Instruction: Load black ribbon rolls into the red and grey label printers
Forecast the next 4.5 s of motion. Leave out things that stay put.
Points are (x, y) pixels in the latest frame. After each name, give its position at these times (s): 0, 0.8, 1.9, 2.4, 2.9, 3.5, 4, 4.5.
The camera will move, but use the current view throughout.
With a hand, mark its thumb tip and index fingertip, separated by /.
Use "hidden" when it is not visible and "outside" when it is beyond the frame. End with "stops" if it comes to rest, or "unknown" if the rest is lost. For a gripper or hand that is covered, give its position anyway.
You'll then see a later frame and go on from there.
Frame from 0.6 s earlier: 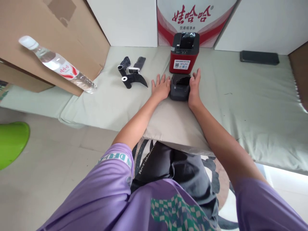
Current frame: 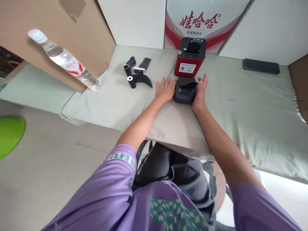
black ribbon roll: (189, 85) (189, 85) (189, 85) (189, 85) (187, 91) (185, 92) stops
left hand: (173, 84)/(175, 80) (173, 84)/(177, 82) (176, 82)/(181, 82) (178, 83)/(182, 83) (179, 86)/(184, 92) (178, 82)/(180, 75) (179, 84)/(181, 79) (177, 84)/(180, 80)
right hand: (200, 78)/(203, 72) (194, 85)/(195, 75) (198, 77)/(193, 85) (198, 77)/(192, 73) (197, 80)/(193, 70) (190, 82)/(191, 75) (191, 85)/(189, 86) (184, 94)/(186, 92)

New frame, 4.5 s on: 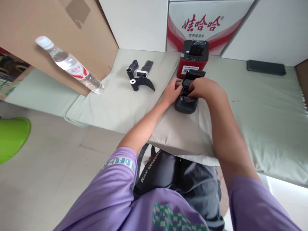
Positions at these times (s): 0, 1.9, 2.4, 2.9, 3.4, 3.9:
small grey label printer: (187, 99) (195, 86) (192, 93) (188, 101) stops
black ribbon roll: (188, 92) (156, 67) (162, 74) stops
black ribbon roll: (135, 84) (135, 84) (135, 85) (200, 77) (199, 82) (190, 88)
left hand: (180, 86)/(183, 82) (183, 89)/(183, 84) (184, 85)/(182, 89) (185, 84)/(184, 90) (185, 90)/(190, 84) (189, 91)/(187, 91)
right hand: (187, 96)/(189, 94) (156, 69)/(162, 70) (139, 85)/(132, 82) (195, 80)/(199, 73) (195, 84)/(194, 78) (194, 89)/(193, 86)

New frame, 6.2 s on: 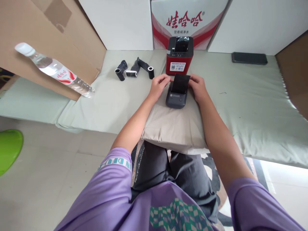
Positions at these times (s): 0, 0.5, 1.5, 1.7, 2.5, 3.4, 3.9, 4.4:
small grey label printer: (177, 96) (176, 97) (176, 97) (176, 97) (177, 97) (177, 97) (177, 92) (213, 69)
black ribbon roll: (180, 84) (180, 84) (180, 84) (180, 84) (180, 84) (180, 84) (180, 83) (221, 59)
left hand: (172, 76)/(171, 82) (176, 84)/(176, 82) (178, 83)/(177, 82) (178, 81)/(176, 82) (179, 84)/(179, 80) (176, 80)/(177, 80) (174, 77)/(176, 80) (171, 78)/(176, 81)
right hand: (183, 77)/(183, 81) (179, 82)/(176, 81) (175, 85)/(176, 81) (174, 85)/(176, 80) (175, 86)/(175, 81) (187, 79)/(190, 80) (169, 100)/(193, 82) (202, 72)/(223, 60)

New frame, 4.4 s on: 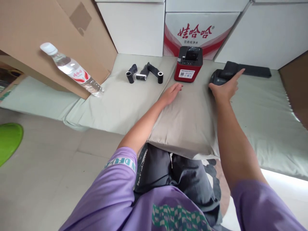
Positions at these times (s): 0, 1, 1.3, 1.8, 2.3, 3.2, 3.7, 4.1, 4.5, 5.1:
red label printer with black lid: (189, 64) (190, 62) (190, 63) (196, 83) (192, 95) (193, 88) (193, 92) stops
right hand: (209, 81)/(229, 71) (184, 75)/(195, 63) (184, 77)/(195, 65) (188, 101)/(203, 88) (186, 111)/(200, 98) (190, 104)/(204, 83) (190, 107)/(204, 84) stops

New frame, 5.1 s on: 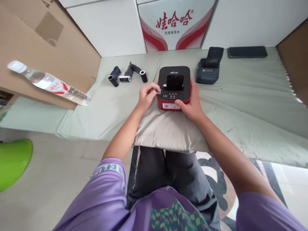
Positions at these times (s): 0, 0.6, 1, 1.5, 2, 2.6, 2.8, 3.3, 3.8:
left hand: (159, 88)/(159, 94) (152, 86)/(156, 82) (159, 88)/(164, 77) (159, 90)/(163, 76) (160, 88)/(157, 73) (161, 86)/(155, 72) (161, 86)/(156, 73) (157, 82)/(156, 72) (157, 83)/(159, 72)
right hand: (173, 104)/(186, 76) (173, 104)/(186, 76) (172, 104)/(186, 76) (173, 104)/(186, 76) (173, 103)/(186, 76) (174, 102)/(187, 77) (174, 102)/(187, 76) (175, 103)/(186, 76) (179, 96)/(181, 81)

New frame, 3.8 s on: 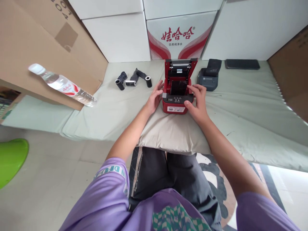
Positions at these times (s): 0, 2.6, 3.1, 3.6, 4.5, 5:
red label printer with black lid: (178, 92) (184, 88) (184, 87) (185, 86) (183, 92) (181, 95)
black ribbon roll: (148, 81) hidden (148, 79) (140, 69) (181, 69) (177, 89)
black ribbon roll: (179, 88) (122, 82) (131, 89) stops
left hand: (162, 88)/(163, 78) (168, 89)/(171, 82) unknown
right hand: (182, 101)/(184, 87) (127, 83)/(125, 79) (126, 87)/(130, 78) (135, 74)/(135, 65) (179, 65)/(169, 63) (176, 90)/(173, 87)

